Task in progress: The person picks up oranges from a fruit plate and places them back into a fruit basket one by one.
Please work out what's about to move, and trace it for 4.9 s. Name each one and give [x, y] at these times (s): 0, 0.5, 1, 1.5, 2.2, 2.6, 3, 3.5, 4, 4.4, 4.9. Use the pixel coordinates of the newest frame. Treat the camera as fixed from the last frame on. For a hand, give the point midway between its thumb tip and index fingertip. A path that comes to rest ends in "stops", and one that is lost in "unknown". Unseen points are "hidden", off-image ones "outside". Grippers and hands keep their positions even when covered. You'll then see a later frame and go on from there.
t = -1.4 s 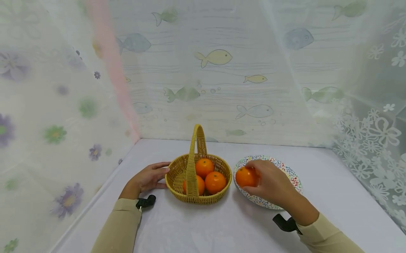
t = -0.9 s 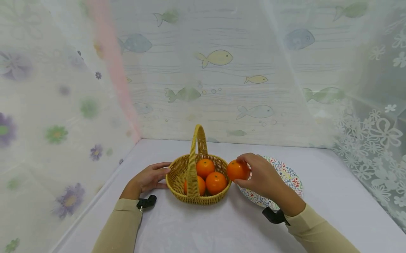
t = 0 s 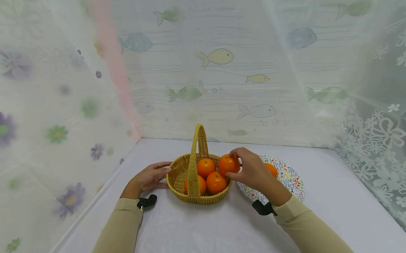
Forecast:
orange: [228, 165] [224, 164] [220, 163] [215, 164] [213, 167] stops
right hand: [226, 165] [220, 165] [218, 164] [215, 164] [212, 167] [212, 166] [215, 165] [224, 167] [237, 168] [251, 168] [256, 169]

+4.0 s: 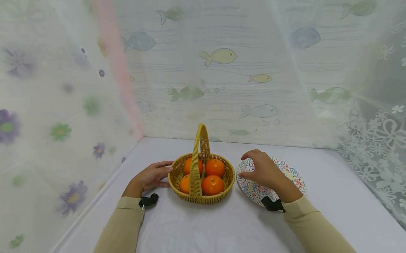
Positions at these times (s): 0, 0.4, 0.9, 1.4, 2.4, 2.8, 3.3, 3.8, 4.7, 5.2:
orange: [270, 173] [270, 173] [268, 173] [268, 173] [267, 172] [265, 168] [263, 165] [256, 165] [239, 166] [230, 168]
right hand: [238, 168] [252, 168] [258, 169] [261, 172] [261, 171] [258, 166] [255, 164] [251, 165] [235, 166] [225, 168]

